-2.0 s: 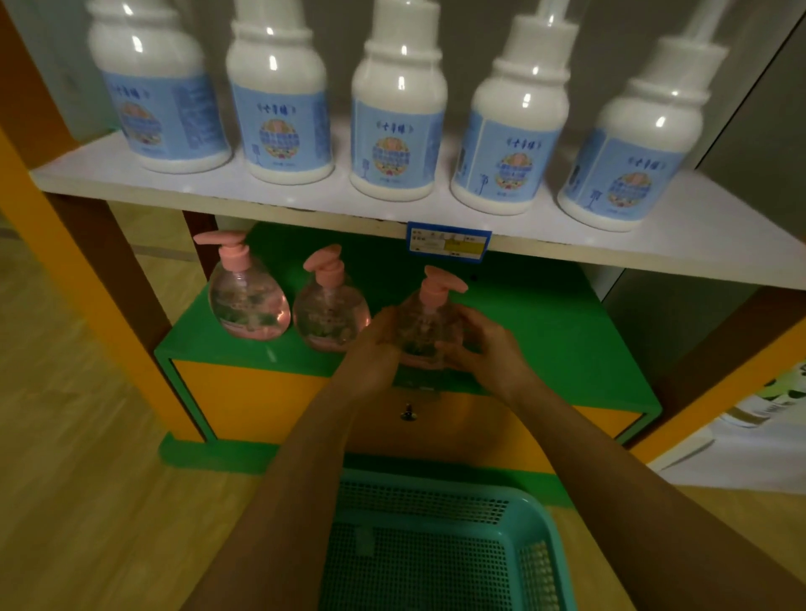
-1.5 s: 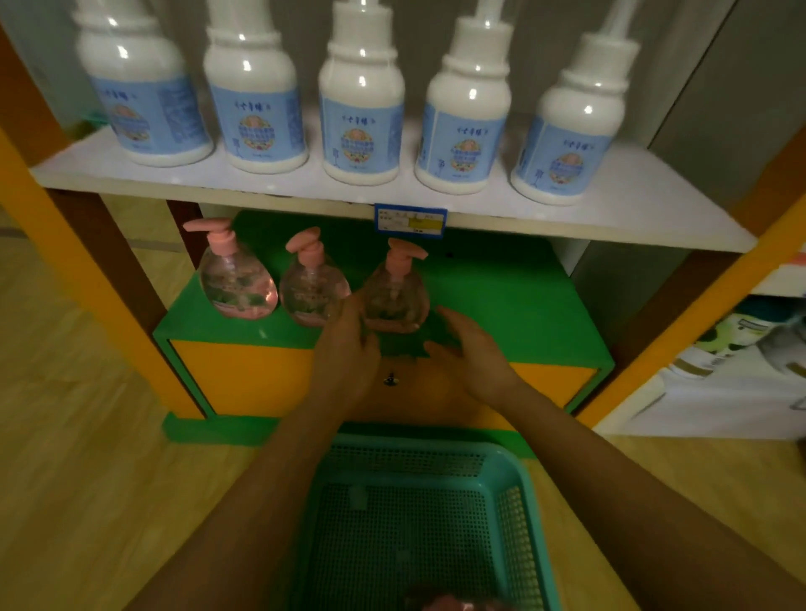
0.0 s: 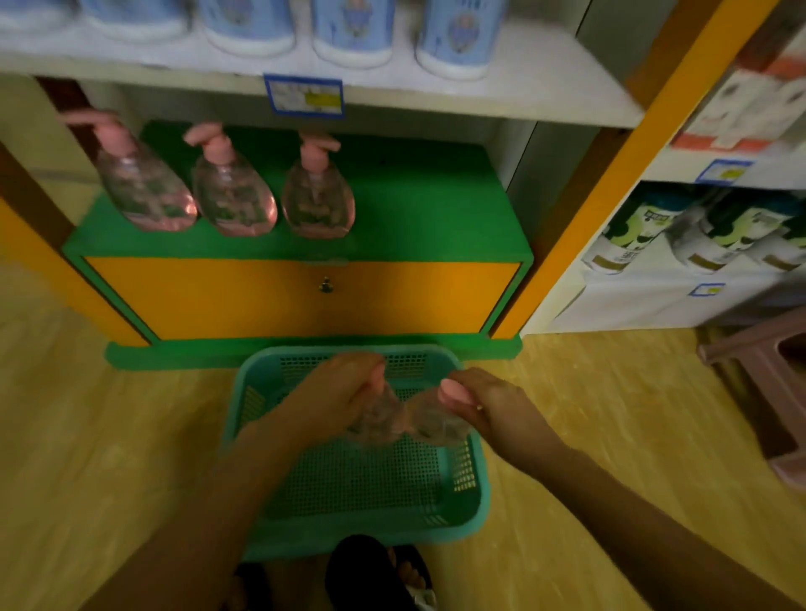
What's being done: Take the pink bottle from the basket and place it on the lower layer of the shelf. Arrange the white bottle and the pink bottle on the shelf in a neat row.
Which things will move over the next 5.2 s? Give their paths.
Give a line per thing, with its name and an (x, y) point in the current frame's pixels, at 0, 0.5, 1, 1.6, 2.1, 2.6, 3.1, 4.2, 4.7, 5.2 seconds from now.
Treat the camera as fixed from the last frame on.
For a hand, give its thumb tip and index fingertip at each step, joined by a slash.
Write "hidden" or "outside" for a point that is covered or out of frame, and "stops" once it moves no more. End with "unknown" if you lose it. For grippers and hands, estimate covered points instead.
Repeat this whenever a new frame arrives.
pink pump bottle: (437, 416) (425, 242) (408, 200) (393, 204) (394, 205) (394, 205) (394, 205) (394, 205) hidden hidden
pink pump bottle: (375, 416) (293, 239) (283, 195) (276, 176) (408, 223) (472, 201) (476, 199) (412, 80) hidden hidden
left hand: (377, 383)/(375, 390) (315, 187)/(314, 188) (308, 169)/(312, 166) (306, 152)/(324, 136) (429, 188)/(443, 179) (461, 214)/(476, 198) (467, 228)/(452, 180) outside unknown
right hand: (443, 392)/(439, 380) (449, 184)/(438, 167) (411, 145)/(410, 153) (403, 173)/(403, 138) (415, 244)/(414, 207) (473, 214)/(474, 181) (478, 211)/(477, 179) outside unknown

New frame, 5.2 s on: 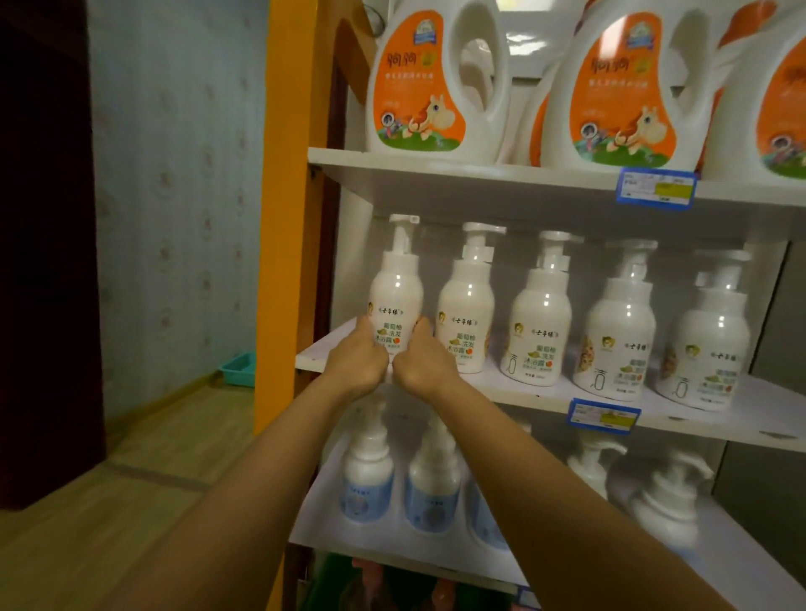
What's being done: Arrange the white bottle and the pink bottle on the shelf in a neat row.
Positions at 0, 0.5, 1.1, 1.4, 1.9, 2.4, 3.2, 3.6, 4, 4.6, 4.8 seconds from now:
left hand: (388, 348)/(384, 319) (386, 350)/(379, 314) (439, 352)/(447, 327) (450, 364)/(452, 334) (465, 361)/(454, 327) (547, 376)/(551, 336) (534, 370)/(525, 326) (538, 357)/(541, 340) (615, 369)/(617, 371) (620, 366)/(626, 375) (636, 373)/(630, 344)
right hand: (394, 353)/(410, 327) (395, 352)/(416, 324) (480, 357)/(485, 336) (480, 365)/(475, 342) (480, 365)/(494, 341) (560, 372)/(568, 352) (567, 369)/(552, 362) (605, 359)/(589, 359) (644, 381)/(639, 364) (654, 382)/(647, 367) (691, 375)/(664, 367)

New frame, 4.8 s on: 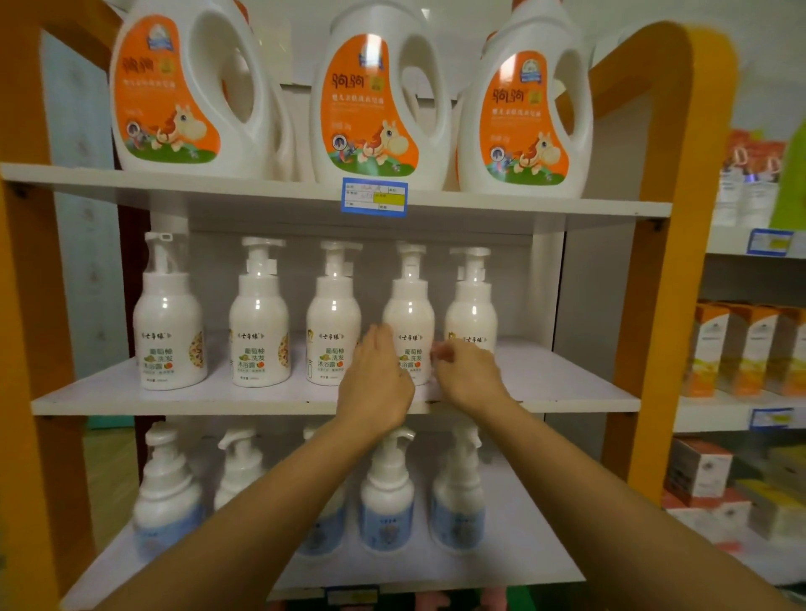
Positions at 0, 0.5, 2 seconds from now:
white pump bottle with green text: (471, 317) (472, 326) (493, 327)
left hand: (396, 366)/(397, 339) (457, 368)/(459, 361) (208, 569)/(227, 520)
right hand: (443, 361)/(430, 356) (487, 366)/(482, 348) (310, 538)/(299, 498)

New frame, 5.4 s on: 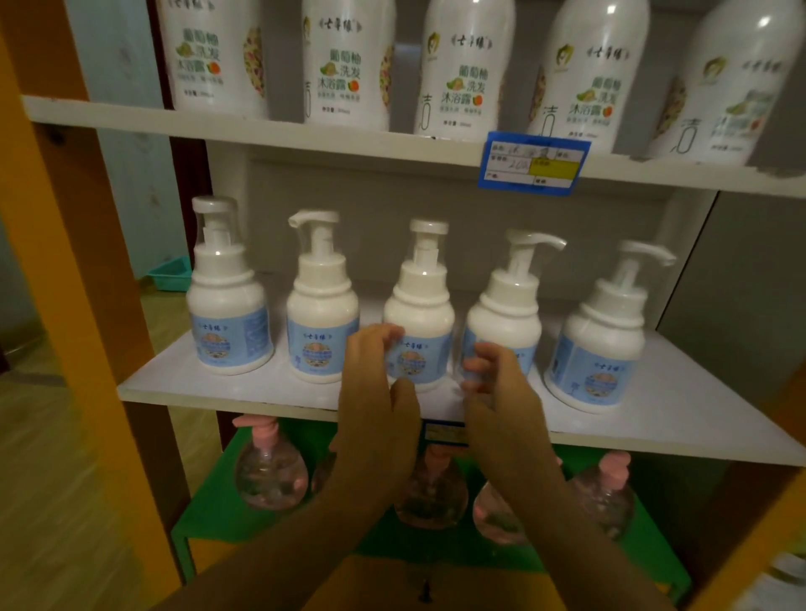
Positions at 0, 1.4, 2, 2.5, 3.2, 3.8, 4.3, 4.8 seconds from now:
white pump bottle with blue label: (504, 321) (518, 333) (513, 338) stops
left hand: (397, 374)/(402, 329) (506, 383)/(489, 327) (587, 412)/(572, 351) (613, 413)/(584, 343) (452, 503)/(485, 479) (220, 518)/(206, 451) (250, 499)/(243, 439) (251, 520)/(247, 467)
right hand: (472, 389)/(468, 352) (546, 389)/(526, 346) (617, 401)/(613, 346) (629, 395)/(620, 359) (572, 474)/(571, 441) (275, 540)/(290, 463) unknown

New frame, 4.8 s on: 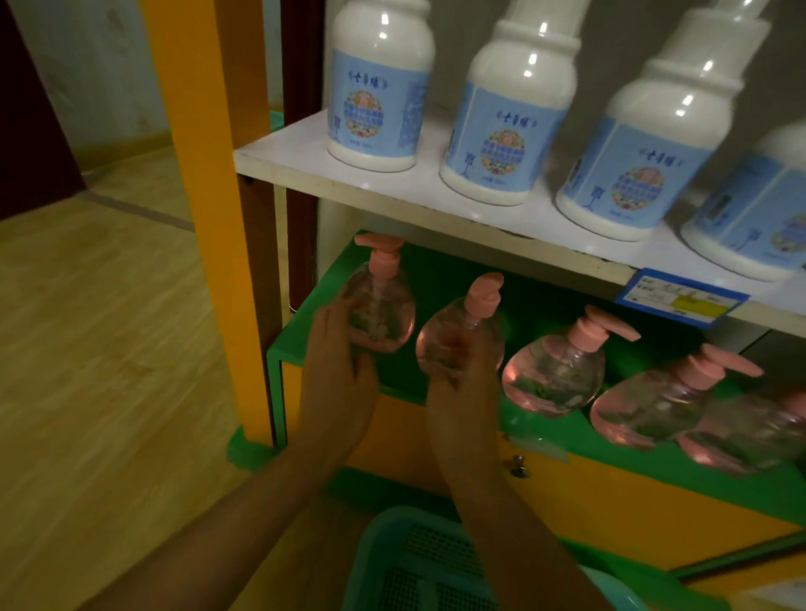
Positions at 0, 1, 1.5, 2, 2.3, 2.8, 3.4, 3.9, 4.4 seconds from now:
pink pump bottle: (557, 369) (557, 369) (569, 368) stops
pink pump bottle: (652, 403) (652, 403) (652, 403) (652, 403) (652, 403) (680, 401) (673, 396) stops
pink pump bottle: (746, 432) (746, 432) (746, 432) (746, 432) (746, 432) (746, 432) (746, 432) (781, 433) (783, 429)
left hand: (365, 352)/(363, 297) (474, 388)/(478, 316) (543, 396)/(539, 325) (561, 409)/(591, 330) (649, 443)/(665, 368) (656, 434)/(671, 368) (742, 476)/(788, 417) (780, 447)/(786, 420) (765, 452)/(778, 405)
right hand: (439, 366)/(444, 325) (534, 390)/(542, 342) unknown

